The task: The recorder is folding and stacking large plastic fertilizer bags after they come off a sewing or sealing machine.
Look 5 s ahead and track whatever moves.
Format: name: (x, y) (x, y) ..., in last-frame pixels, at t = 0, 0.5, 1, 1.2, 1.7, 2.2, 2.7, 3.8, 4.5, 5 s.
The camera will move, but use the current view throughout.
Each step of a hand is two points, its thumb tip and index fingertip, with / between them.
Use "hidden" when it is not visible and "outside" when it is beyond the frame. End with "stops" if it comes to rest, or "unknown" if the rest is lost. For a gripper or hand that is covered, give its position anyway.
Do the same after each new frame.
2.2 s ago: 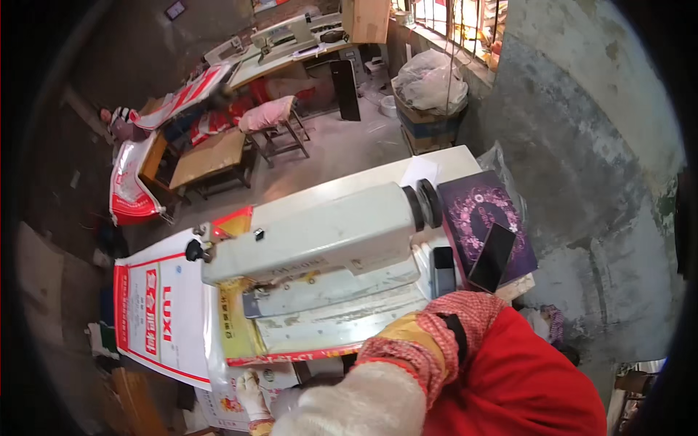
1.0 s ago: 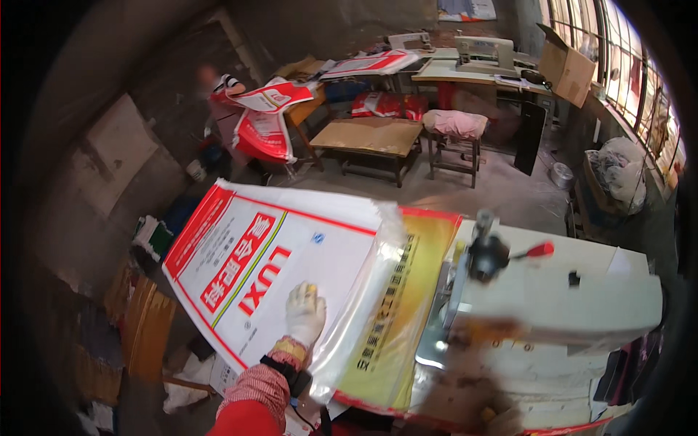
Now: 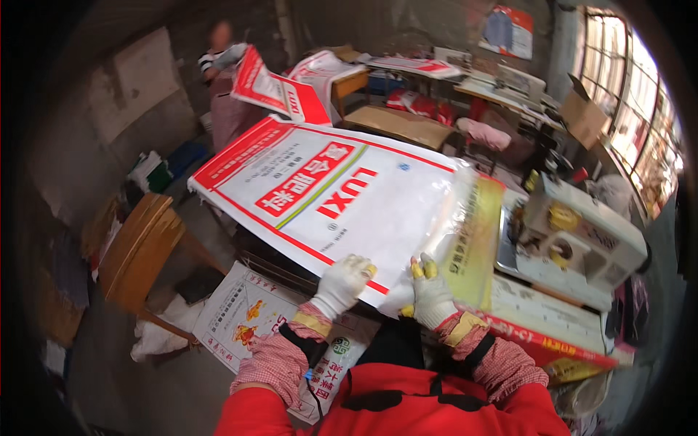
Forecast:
red and white LUXI fertilizer bag with clear liner: (275, 92) (275, 92) (275, 92) (275, 92) (319, 171) (298, 111) (389, 164) (399, 215) (376, 209) (407, 210)
left hand: (365, 277)/(369, 269) (324, 222)/(308, 190) (301, 204)/(274, 176) (311, 214)/(293, 183) (326, 191)/(334, 167) (325, 120)/(331, 111) (338, 213)/(349, 202) (333, 283)/(336, 265) (369, 206)/(372, 201) (386, 236)/(389, 227)
right hand: (407, 304)/(413, 263) (402, 287)/(393, 265) (405, 287)/(393, 268) (407, 293)/(398, 266) (424, 289)/(434, 259) (422, 292)/(428, 266) (443, 268)/(450, 252) (458, 259)/(454, 261) (451, 275)/(458, 278) (471, 205)/(466, 198)

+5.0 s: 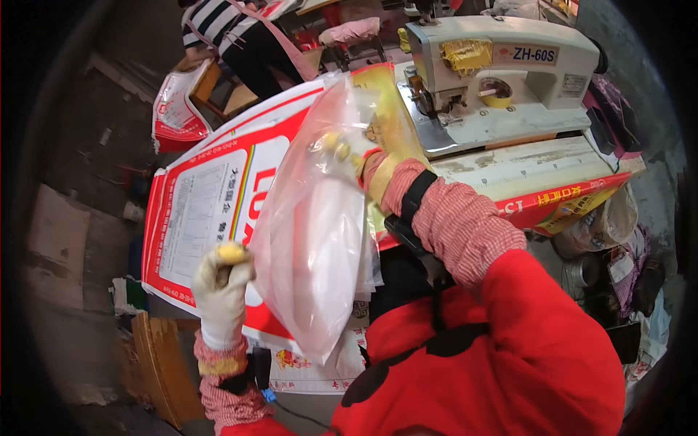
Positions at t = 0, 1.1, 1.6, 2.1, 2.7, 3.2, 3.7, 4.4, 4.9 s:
red and white LUXI fertilizer bag with clear liner: (251, 213) (280, 255) (298, 202) (300, 230) (335, 234) (339, 248) (380, 204) (377, 180) (343, 185)
left hand: (245, 261)/(237, 254) (298, 164)/(298, 160) (295, 47)/(291, 45) (303, 54)/(297, 48) (334, 55)/(326, 53) (325, 56)/(324, 55) (368, 121)/(366, 119) (365, 134)/(364, 134) (337, 75)/(341, 71)
right hand: (325, 136)/(312, 135) (289, 247)/(274, 234) (307, 303)/(300, 292) (447, 238)/(459, 223) (378, 216)/(375, 212) (346, 213)/(349, 215) (458, 234)/(447, 231) (463, 260)/(455, 243) (394, 144)/(394, 145)

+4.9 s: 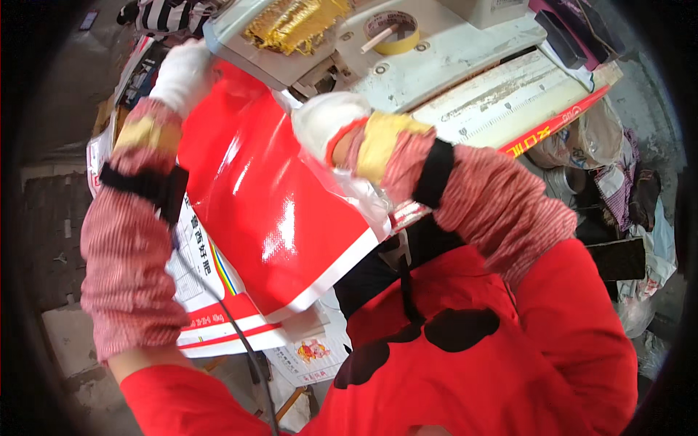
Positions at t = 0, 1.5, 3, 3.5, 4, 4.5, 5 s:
red and white LUXI fertilizer bag with clear liner: (262, 218) (248, 212) (235, 220) (220, 196) (209, 202) (224, 166) (223, 177)
left hand: (217, 63)/(222, 54) (272, 350)/(233, 330) (360, 341)/(360, 331) (356, 317)/(331, 294) (372, 305)/(360, 296) (399, 283)/(397, 268) (377, 305)/(364, 298)
right hand: (321, 121)/(323, 119) (325, 141)/(321, 137) (339, 136)/(341, 134) (347, 153)/(339, 152) (305, 157)/(316, 155) (328, 145)/(338, 143) (325, 164)/(335, 158)

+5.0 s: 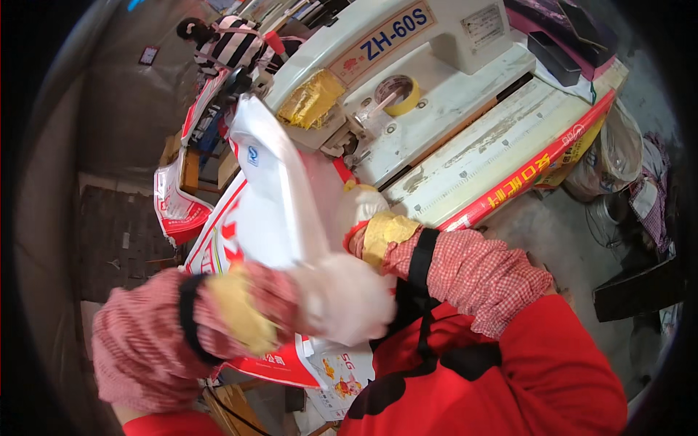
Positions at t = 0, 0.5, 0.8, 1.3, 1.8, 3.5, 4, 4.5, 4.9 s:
red and white LUXI fertilizer bag with clear liner: (267, 218) (303, 242) (270, 239) (269, 240) (270, 239) (187, 257) (296, 308) (277, 286) (271, 287)
left hand: (368, 318)/(360, 313) (327, 179)/(324, 167) (344, 275)/(345, 269) (349, 238)/(351, 228) (365, 321)/(356, 301) (146, 350)/(135, 349) (276, 374)/(259, 371) (272, 378)/(268, 372) (284, 386)/(277, 379)
right hand: (353, 213)/(361, 208) (357, 221)/(359, 213) (376, 236)/(386, 202) (356, 200)/(373, 211) (361, 210)/(382, 220) (336, 210)/(340, 207) (254, 206)/(241, 191) (317, 161)/(315, 154) (309, 237)/(312, 230)

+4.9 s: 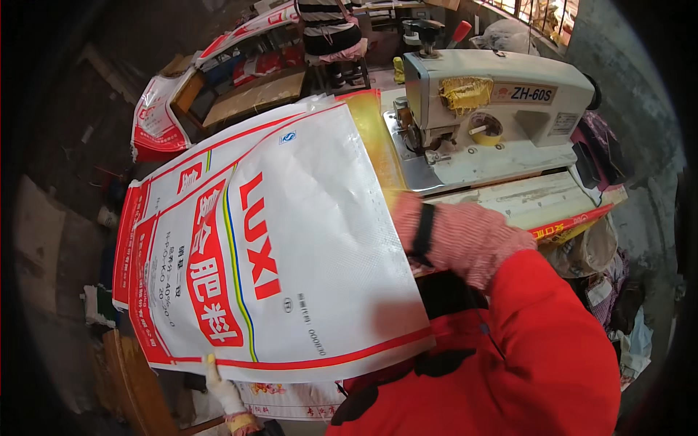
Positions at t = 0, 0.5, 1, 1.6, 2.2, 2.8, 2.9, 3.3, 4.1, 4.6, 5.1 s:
red and white LUXI fertilizer bag with clear liner: (256, 245) (253, 245) (293, 217) (315, 243) (308, 252) (313, 253) (312, 252) (314, 252) (295, 214) (289, 206) (295, 210)
thin white pen: (478, 130) (478, 130) (483, 129) (463, 206) (461, 220) (459, 223) (457, 222) (460, 222) (493, 127) (498, 130) (503, 132)
yellow tape roll: (486, 130) (486, 130) (486, 130) (486, 130) (486, 130) (486, 130) (486, 130) (486, 130) (486, 130) (498, 130) (511, 140)
left hand: (218, 368)/(210, 357) (143, 333)/(138, 325) (261, 338)/(258, 334) (415, 277)/(415, 249) (432, 261)/(414, 223) (433, 260)/(417, 221) (432, 260)/(415, 222) (434, 262)/(416, 224) (315, 349)/(280, 313) (287, 346)/(265, 315) (295, 346)/(269, 313)
right hand: (337, 208)/(339, 203) (476, 198)/(472, 192) (486, 136)/(486, 126) (482, 202)/(463, 196) (437, 229)/(438, 228) (437, 229)/(440, 226) (435, 230)/(439, 227) (437, 234)/(441, 232) (500, 135)/(499, 129) (498, 135)/(501, 130) (518, 145)/(514, 133)

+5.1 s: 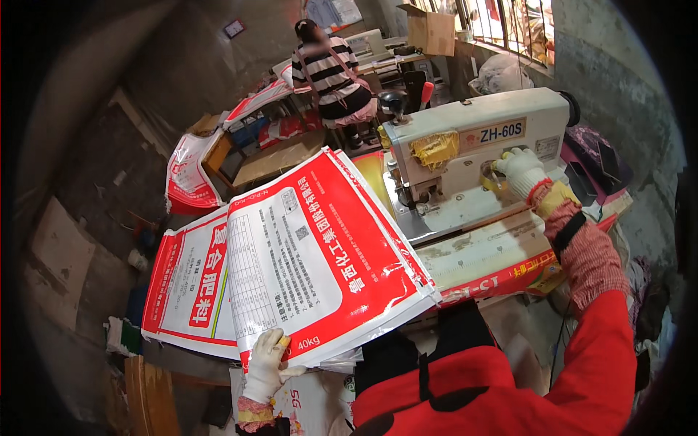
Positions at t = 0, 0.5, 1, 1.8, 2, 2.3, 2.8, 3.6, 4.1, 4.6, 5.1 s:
red and white LUXI fertilizer bag with clear liner: (311, 256) (323, 267) (332, 285) (298, 292) (262, 272) (234, 300) (244, 346) (260, 397) (286, 421) (303, 403) (268, 408)
left hand: (306, 370)/(286, 339) (339, 346)/(324, 320) (373, 327)/(350, 302) (267, 310)/(271, 311) (166, 305)/(180, 300) (164, 362)/(171, 357) (321, 428)/(314, 420) outside outside outside (291, 375)/(281, 370)
right hand: (505, 181)/(501, 171) (428, 267)/(421, 251) (430, 275)/(427, 265) (400, 223)/(397, 199) (420, 259)/(422, 248) (365, 397)/(358, 381) (358, 289)/(350, 284) (361, 340)/(343, 337) (342, 349)/(332, 338) (375, 361)/(352, 352) (382, 349)/(370, 343)

